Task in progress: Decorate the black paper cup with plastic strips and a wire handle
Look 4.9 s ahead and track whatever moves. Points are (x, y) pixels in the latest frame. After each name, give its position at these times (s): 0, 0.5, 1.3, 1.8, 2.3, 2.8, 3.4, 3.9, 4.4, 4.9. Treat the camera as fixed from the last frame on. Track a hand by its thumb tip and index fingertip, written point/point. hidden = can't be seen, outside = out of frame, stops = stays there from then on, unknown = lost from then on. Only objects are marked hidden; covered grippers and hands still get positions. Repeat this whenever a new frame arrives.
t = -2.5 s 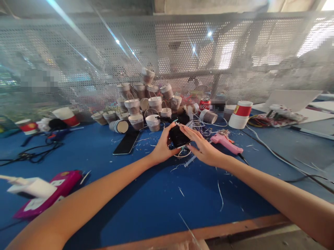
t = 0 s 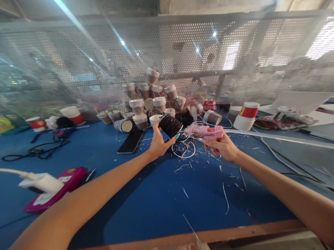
black wrapped paper cup: (171, 126) (171, 125) (171, 126) (174, 129) (177, 130) (178, 132) (180, 134) (182, 134) stops
pink hot glue gun: (209, 133) (211, 130) (216, 132) (235, 146) stops
thin black plastic strip: (182, 141) (182, 141) (182, 141) (182, 141) (188, 143) (189, 145) (195, 139) (197, 138) stops
left hand: (176, 138)/(165, 120) (176, 138)/(164, 120) (176, 139)/(164, 119) (178, 143)/(168, 120) (181, 144)/(172, 121) (180, 145)/(175, 123) (180, 148)/(178, 126) (182, 148)/(177, 124) stops
right hand: (201, 140)/(204, 143) (203, 136)/(208, 140) (218, 138)/(223, 134) (195, 150)/(191, 136) (188, 149)/(195, 138) (193, 144)/(195, 153) (197, 131)/(201, 143) stops

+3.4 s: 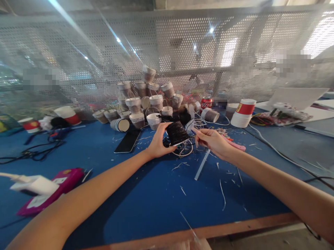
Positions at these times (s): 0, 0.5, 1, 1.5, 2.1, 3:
left hand: (177, 146)/(174, 124) (179, 147)/(173, 123) (180, 148)/(173, 123) (180, 146)/(173, 122) (177, 137)/(172, 127) (179, 147)/(174, 123)
right hand: (194, 129)/(197, 141) (194, 130)/(199, 142) (192, 132)/(198, 143) (194, 131)/(199, 141) (196, 132)/(201, 142) (194, 137)/(191, 127)

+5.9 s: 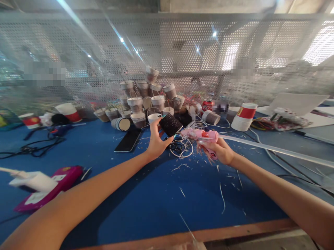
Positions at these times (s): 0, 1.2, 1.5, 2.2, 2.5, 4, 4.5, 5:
black wrapped paper cup: (171, 125) (170, 125) (169, 125) (170, 124) (169, 124) (170, 124) (171, 125) (177, 128)
pink hot glue gun: (205, 136) (208, 133) (208, 132) (208, 134) (209, 131) (211, 131) (232, 144) (232, 144)
thin black plastic strip: (179, 146) (179, 146) (179, 146) (179, 146) (179, 146) (179, 146) (179, 146) (186, 140)
left hand: (175, 137)/(163, 119) (174, 137)/(163, 120) (174, 137)/(162, 120) (174, 137)/(162, 120) (174, 137)/(162, 120) (175, 137)/(162, 119) (175, 138)/(163, 119) (178, 144)/(169, 122)
right hand: (200, 142)/(202, 150) (201, 141)/(203, 146) (202, 139)/(204, 144) (201, 141)/(203, 147) (202, 138)/(204, 143) (210, 138)/(211, 140) (198, 142)/(194, 132) (187, 144)/(192, 135)

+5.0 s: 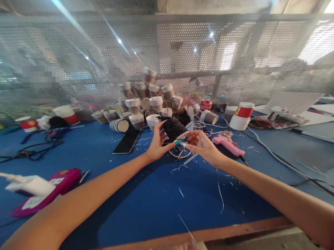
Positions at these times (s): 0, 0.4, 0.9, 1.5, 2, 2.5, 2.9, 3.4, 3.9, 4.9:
black wrapped paper cup: (175, 129) (176, 131) (179, 134) (179, 134) (179, 134) (180, 135) (181, 135) (180, 133) (177, 135) (180, 139)
thin black plastic strip: (184, 141) (190, 138) (193, 136) (194, 137) (194, 137) (193, 136) (194, 136) (193, 135) (191, 135) (190, 142)
left hand: (177, 145)/(167, 123) (178, 145)/(171, 123) (178, 147)/(175, 125) (178, 148)/(172, 128) (178, 148)/(171, 129) (176, 146)/(171, 130) (173, 143)/(172, 130) (176, 146)/(172, 128) (169, 139)/(176, 129) (178, 148)/(179, 128)
right hand: (185, 145)/(190, 136) (194, 139)/(200, 149) (196, 130)/(199, 139) (194, 133)/(199, 142) (192, 134)/(197, 144) (192, 134)/(196, 143) (192, 133)/(196, 143) (195, 132)/(197, 142) (194, 137)/(196, 147) (187, 147)/(192, 147)

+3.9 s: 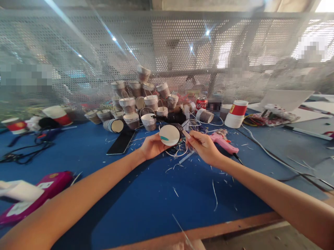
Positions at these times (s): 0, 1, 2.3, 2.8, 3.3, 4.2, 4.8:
black wrapped paper cup: (171, 135) (174, 138) (164, 128) (155, 125) (158, 125) (161, 127) (161, 126)
pink hot glue gun: (222, 142) (222, 142) (222, 142) (216, 139) (208, 119) (195, 136) (197, 133)
thin black plastic strip: (184, 135) (184, 142) (181, 137) (174, 143) stops
left hand: (163, 138)/(171, 128) (172, 147)/(173, 127) (169, 141)/(158, 120) (163, 134)/(149, 119) (165, 136)/(151, 118) (167, 139)/(155, 119) (166, 138)/(154, 120)
right hand: (187, 136)/(190, 146) (181, 146)/(186, 146) (188, 135)/(188, 141) (208, 145)/(218, 135) (201, 123)/(204, 131) (188, 140)/(188, 146) (189, 137)/(196, 146)

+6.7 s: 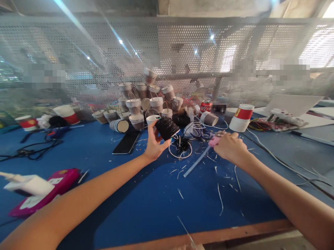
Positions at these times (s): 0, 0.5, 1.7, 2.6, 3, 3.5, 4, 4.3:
black wrapped paper cup: (167, 128) (170, 130) (177, 135) stops
pink hot glue gun: (218, 142) (230, 150) stops
thin black plastic strip: (182, 144) (181, 145) (190, 142) (190, 141) (190, 141) (190, 141) (191, 139) (183, 148)
left hand: (172, 140)/(160, 122) (174, 142)/(162, 123) (177, 148)/(170, 129) (177, 148)/(171, 130) (176, 147)/(170, 129) (175, 146)/(170, 130) (173, 140)/(169, 130) (174, 139)/(170, 127)
right hand: (217, 144)/(222, 138) (188, 147)/(183, 141) (191, 134)/(194, 144) (189, 137)/(194, 147) (189, 136)/(194, 147) (190, 135)/(193, 147) (197, 131)/(193, 140) (189, 141)/(186, 130)

